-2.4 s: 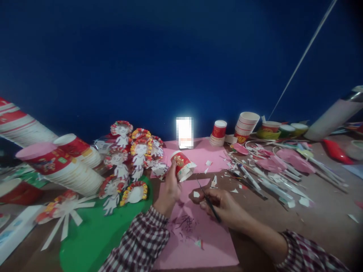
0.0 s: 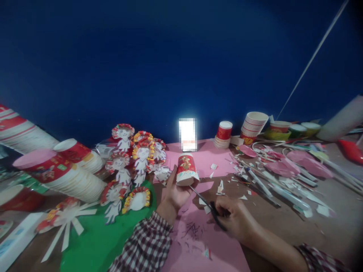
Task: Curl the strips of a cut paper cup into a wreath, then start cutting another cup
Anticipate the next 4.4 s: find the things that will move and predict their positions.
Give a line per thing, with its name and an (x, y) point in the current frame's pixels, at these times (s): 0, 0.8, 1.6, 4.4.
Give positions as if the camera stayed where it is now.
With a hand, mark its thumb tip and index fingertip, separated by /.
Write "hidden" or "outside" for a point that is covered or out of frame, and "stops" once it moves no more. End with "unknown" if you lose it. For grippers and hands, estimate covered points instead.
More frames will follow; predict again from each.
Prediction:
black scissors: (211, 207) (214, 204) (212, 203) (214, 188)
right hand: (210, 215)/(225, 216) (209, 213)/(222, 213) (207, 211)/(218, 207) (209, 197)/(218, 193)

